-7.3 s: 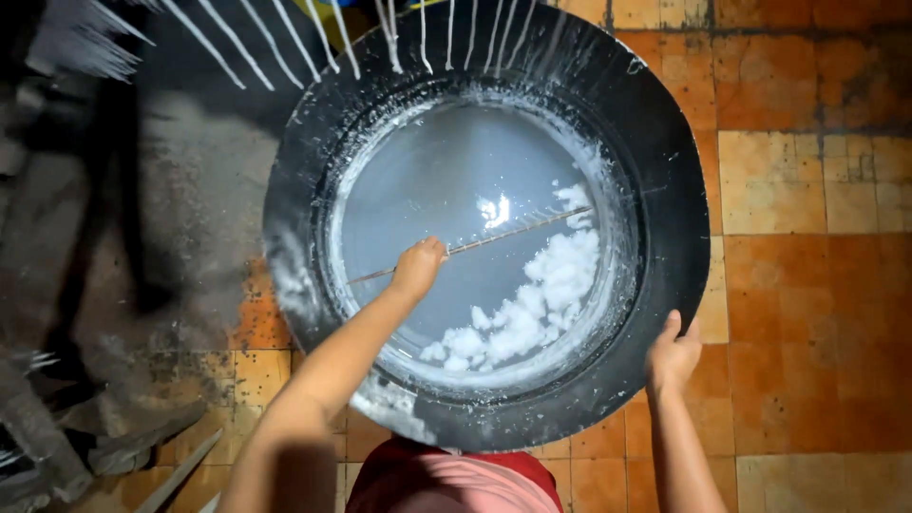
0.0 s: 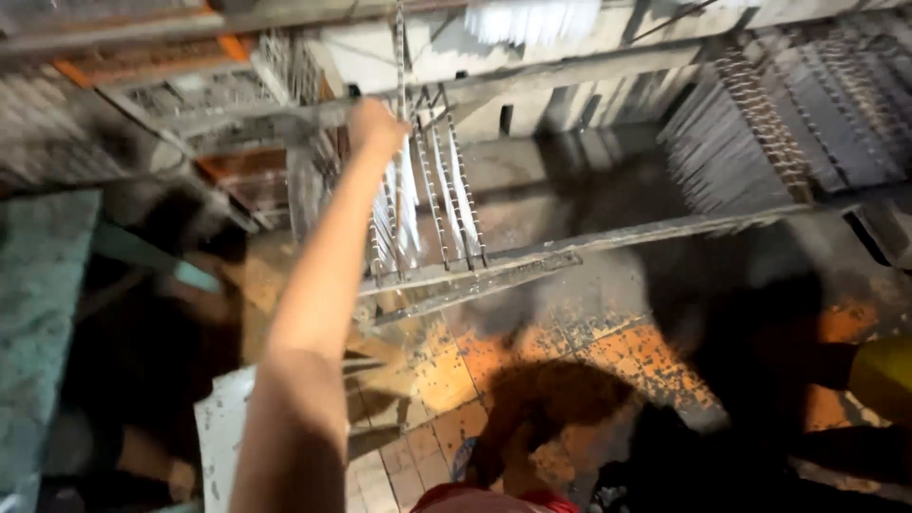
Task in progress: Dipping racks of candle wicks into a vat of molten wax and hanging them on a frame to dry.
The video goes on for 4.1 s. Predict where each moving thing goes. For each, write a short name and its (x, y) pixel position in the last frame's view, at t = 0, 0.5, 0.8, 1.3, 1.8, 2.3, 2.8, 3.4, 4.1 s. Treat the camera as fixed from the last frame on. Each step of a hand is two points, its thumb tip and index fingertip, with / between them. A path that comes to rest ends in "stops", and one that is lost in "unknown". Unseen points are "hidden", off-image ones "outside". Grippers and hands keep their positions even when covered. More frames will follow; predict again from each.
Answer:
wooden rod of candle wicks: (403, 143) (541, 145) outside hidden outside outside outside outside outside
left hand: (413, 129)/(396, 135) (565, 51)/(530, 49) unknown

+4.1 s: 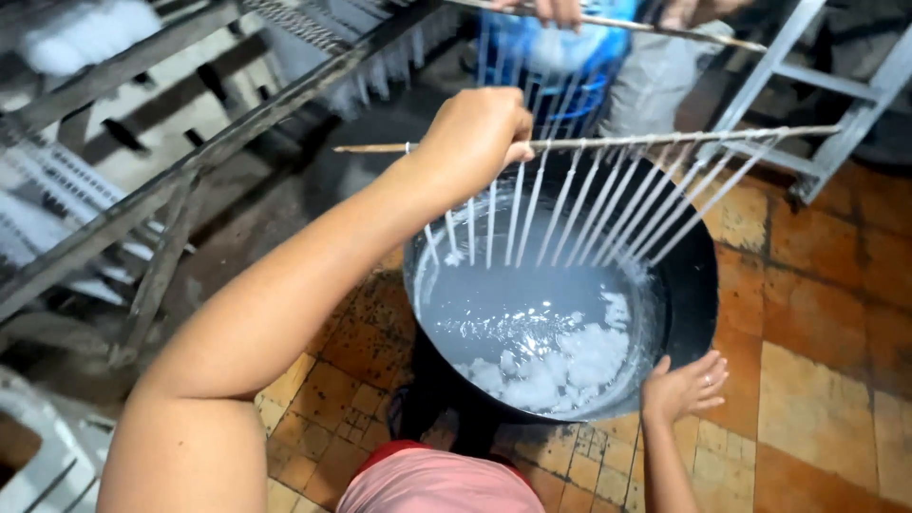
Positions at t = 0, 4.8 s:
left hand: (532, 155)/(513, 147) outside

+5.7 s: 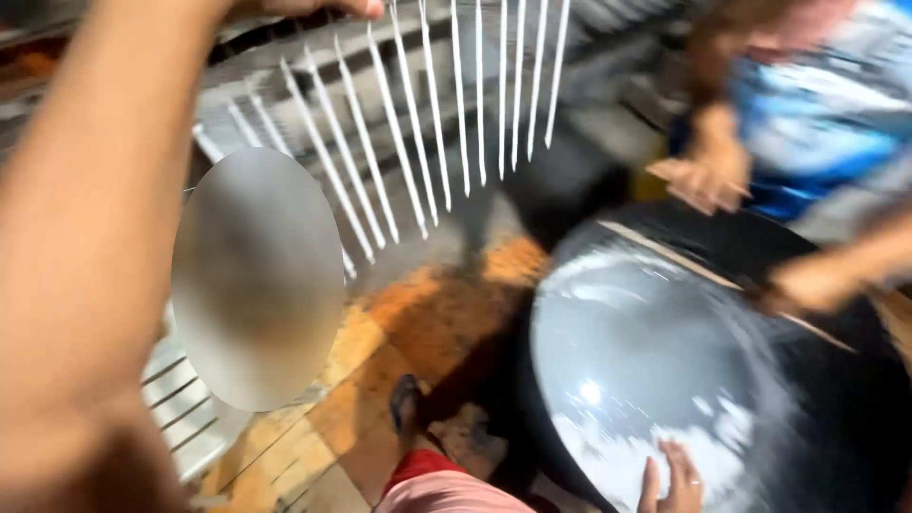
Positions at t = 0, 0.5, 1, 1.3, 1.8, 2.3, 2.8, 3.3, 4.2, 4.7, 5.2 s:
wooden rod of candle wicks: (407, 198) (833, 343) (736, 394) (693, 355) (704, 324) (691, 302) (640, 352) (621, 378) stops
right hand: (653, 459)/(664, 441) outside outside outside outside outside outside outside outside stops

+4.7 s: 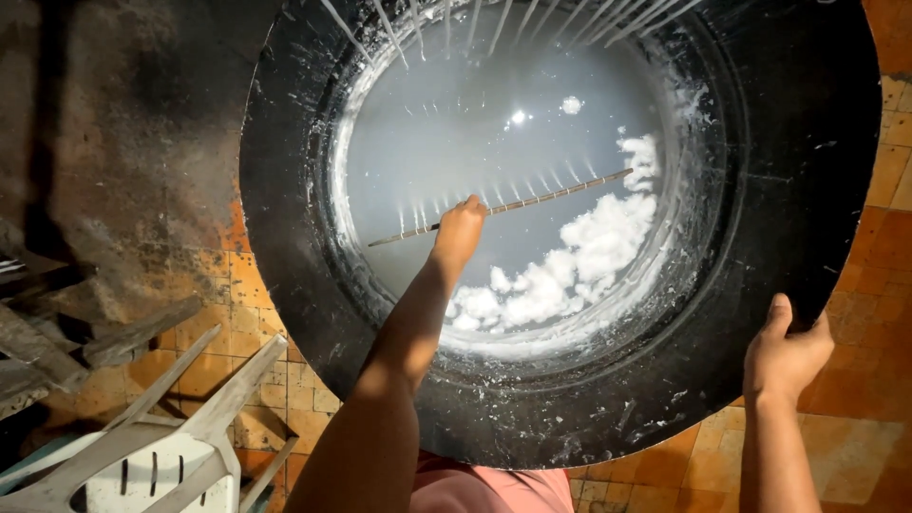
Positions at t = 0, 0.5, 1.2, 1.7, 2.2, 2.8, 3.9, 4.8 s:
wooden rod of candle wicks: (500, 207) (500, 206) (511, 246) outside outside outside (539, 231) (517, 211)
left hand: (456, 227)/(474, 222) (454, 226)/(472, 223) (483, 250)/(473, 246) outside outside outside (525, 247)/(513, 235) (507, 224)/(495, 216)
right hand: (785, 299)/(792, 296) (787, 298)/(793, 294) (763, 267)/(779, 263) (884, 358)/outside unknown

